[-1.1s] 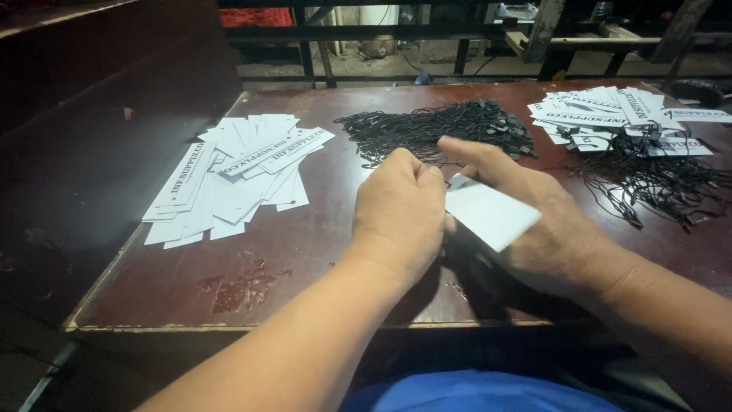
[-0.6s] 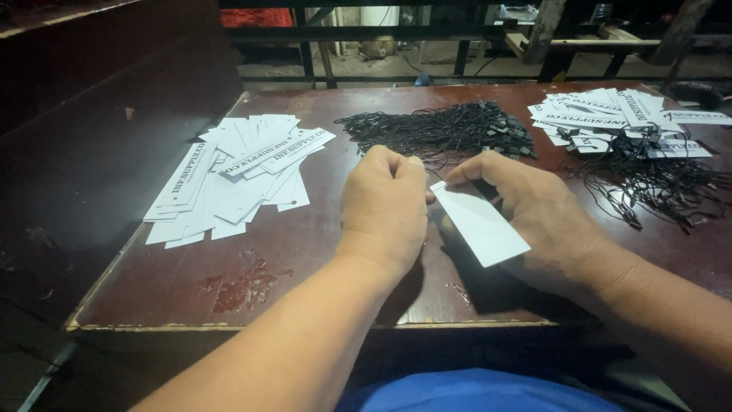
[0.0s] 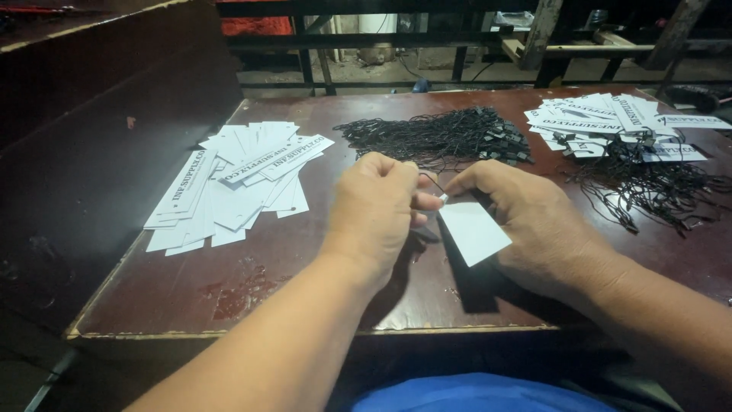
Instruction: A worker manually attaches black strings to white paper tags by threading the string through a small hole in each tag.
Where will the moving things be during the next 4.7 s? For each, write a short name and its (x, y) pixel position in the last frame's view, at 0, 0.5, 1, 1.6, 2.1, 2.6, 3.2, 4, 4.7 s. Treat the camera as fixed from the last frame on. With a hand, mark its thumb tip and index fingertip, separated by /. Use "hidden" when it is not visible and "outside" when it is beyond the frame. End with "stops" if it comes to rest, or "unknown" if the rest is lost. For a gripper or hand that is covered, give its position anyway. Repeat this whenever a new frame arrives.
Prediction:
white printed paper tag: (472, 230) (471, 230) (481, 219) (487, 189) (588, 103) (605, 101) (586, 105) (617, 96) (594, 121)
black tag string: (432, 184) (427, 193) (448, 185) (456, 173) (472, 170) (503, 175) (499, 176) (505, 179) (505, 176)
left hand: (412, 171)/(418, 181) (406, 157)/(409, 172) (426, 203)/(431, 200) (406, 185)/(407, 204) (399, 180)/(401, 204) (437, 192)/(429, 215) (433, 187)/(426, 211) (422, 189)/(425, 195) (411, 197)/(425, 190)
right hand: (483, 245)/(449, 197) (482, 248)/(451, 197) (492, 198)/(464, 176) (495, 182)/(488, 170) (536, 141)/(528, 157) (570, 145)/(573, 146) (564, 157)/(558, 160) (595, 151)/(603, 140) (597, 150)/(611, 137)

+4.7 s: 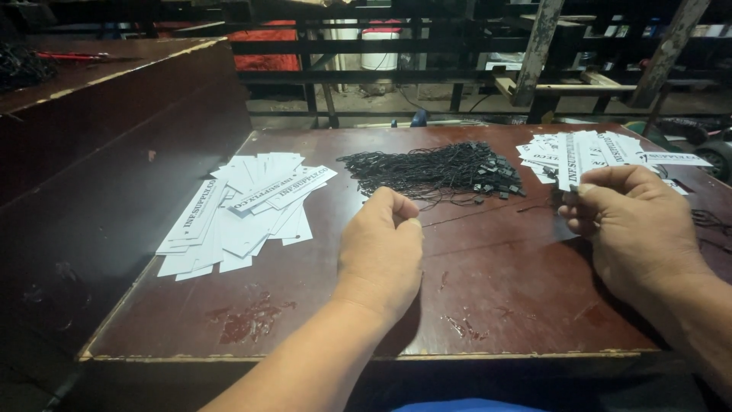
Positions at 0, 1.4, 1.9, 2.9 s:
white printed paper tag: (574, 160) (648, 121) (649, 132) (656, 162)
black tag string: (494, 209) (623, 179) (655, 173) hidden
right hand: (579, 186)/(590, 175) (633, 156)/(640, 136) (660, 164)/(664, 148) (647, 173)/(661, 140)

